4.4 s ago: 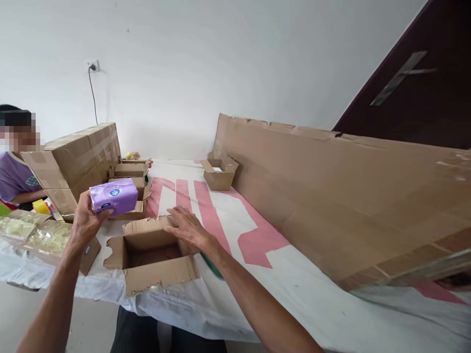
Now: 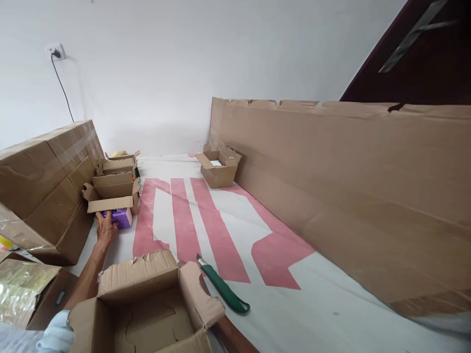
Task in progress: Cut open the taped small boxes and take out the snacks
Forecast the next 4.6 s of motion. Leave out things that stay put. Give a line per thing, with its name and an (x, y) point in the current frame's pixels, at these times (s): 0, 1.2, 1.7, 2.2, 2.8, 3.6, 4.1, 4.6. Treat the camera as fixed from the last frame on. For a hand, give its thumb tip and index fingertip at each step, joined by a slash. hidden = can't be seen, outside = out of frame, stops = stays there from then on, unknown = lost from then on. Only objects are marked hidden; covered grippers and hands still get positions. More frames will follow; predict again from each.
purple soft pack: (119, 218) (118, 206) (122, 209) (122, 209) hidden hidden hidden hidden
small open empty cardboard box: hidden hidden hidden (130, 256) (107, 210) (105, 224) stops
small cardboard box with yellowish tape: (33, 294) (33, 294) (33, 294) (33, 294) (33, 294) (33, 294) (33, 294) (24, 325)
left hand: (115, 223)/(112, 211) (113, 216)/(112, 203) (138, 294)/(143, 275) (112, 278)/(117, 278) (97, 225)/(101, 220) (179, 291)/(185, 276) (186, 295)/(176, 283) (36, 351)/(64, 273)

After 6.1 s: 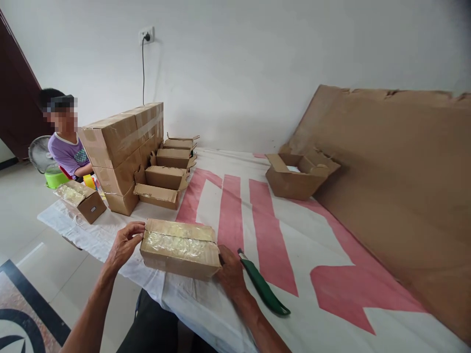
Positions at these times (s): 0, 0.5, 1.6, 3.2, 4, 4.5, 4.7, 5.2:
green utility knife: (263, 285) (263, 285) (263, 285) (274, 262) (241, 255) (240, 253) (236, 253) (220, 253)
left hand: (147, 235)/(149, 234) (152, 239)/(155, 233) (152, 245)/(155, 238) (154, 242)/(159, 231) (154, 238)/(158, 229) (153, 241)/(158, 232) (154, 243)/(158, 232) (154, 245)/(159, 235)

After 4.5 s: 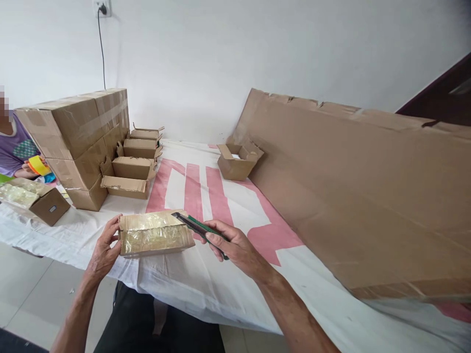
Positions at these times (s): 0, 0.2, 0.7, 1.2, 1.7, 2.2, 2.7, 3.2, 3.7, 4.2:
green utility knife: (201, 230) (198, 231) (185, 234) (161, 236) (150, 233) (146, 231) (145, 230) (143, 230) (144, 231) (148, 231)
left hand: (125, 236)/(129, 226) (125, 237)/(129, 226) (126, 240)/(130, 228) (123, 235)/(130, 224) (124, 237)/(130, 225) (124, 238)/(131, 225) (124, 238)/(130, 225) (123, 245)/(131, 228) stops
right hand: (204, 230)/(199, 234) (202, 233)/(198, 237) (188, 237)/(183, 237) (164, 238)/(156, 239) (156, 235)/(147, 233) (153, 232)/(140, 231) (149, 231)/(146, 231) (150, 230)/(143, 233) (152, 231)/(142, 234) (155, 231)/(151, 234)

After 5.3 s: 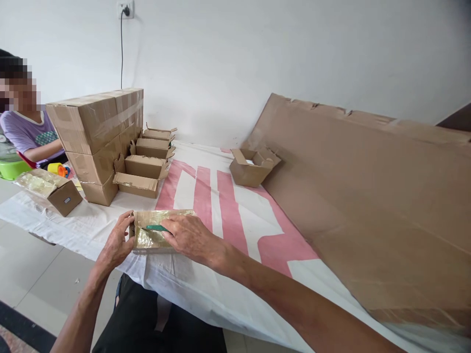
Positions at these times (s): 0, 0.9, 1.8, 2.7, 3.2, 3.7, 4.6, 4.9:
small cardboard box with yellowish tape: (166, 231) (170, 233) (170, 231) (166, 229) (164, 234) (165, 239) (170, 241) (169, 242)
green utility knife: (160, 228) (175, 230) (225, 241) (215, 243) stops
green and white drink carton: hidden hidden hidden (178, 239) (178, 239) (178, 239) (157, 241) (157, 243)
left hand: (136, 238)/(142, 222) (139, 236)/(146, 227) (143, 231)/(146, 219) (145, 231)/(142, 202) (140, 228)/(139, 203) (142, 224)/(143, 207) stops
right hand: (169, 230)/(168, 236) (188, 230)/(188, 239) (233, 247)/(225, 238) (185, 259)/(181, 244) (185, 267)/(179, 255) (170, 243)/(168, 245) (167, 247)/(161, 238) (167, 244)/(163, 243)

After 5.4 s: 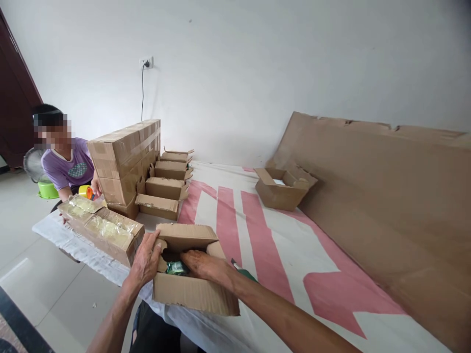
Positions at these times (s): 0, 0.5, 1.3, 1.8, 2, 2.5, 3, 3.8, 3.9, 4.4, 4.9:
small cardboard box with yellowish tape: (192, 270) (194, 272) (192, 261) (185, 260) stops
green and white drink carton: (177, 268) (179, 262) (212, 247) (216, 232) (217, 222) (202, 196) (198, 204) (196, 205) (195, 205) (203, 202) (211, 200)
left hand: (158, 244)/(161, 231) (159, 245)/(162, 233) (160, 239)/(163, 230) (196, 237)/(194, 214) (195, 228)/(192, 204) (196, 211)/(193, 189) (192, 217)/(191, 197) (190, 218)/(187, 197) (189, 218)/(187, 198) (192, 216)/(190, 193) (199, 215)/(193, 189)
right hand: (186, 275)/(182, 269) (192, 266)/(185, 262) (207, 245)/(199, 240) (199, 231)/(186, 228) (195, 226)/(185, 217) (190, 203)/(185, 197) (188, 209)/(181, 203) unknown

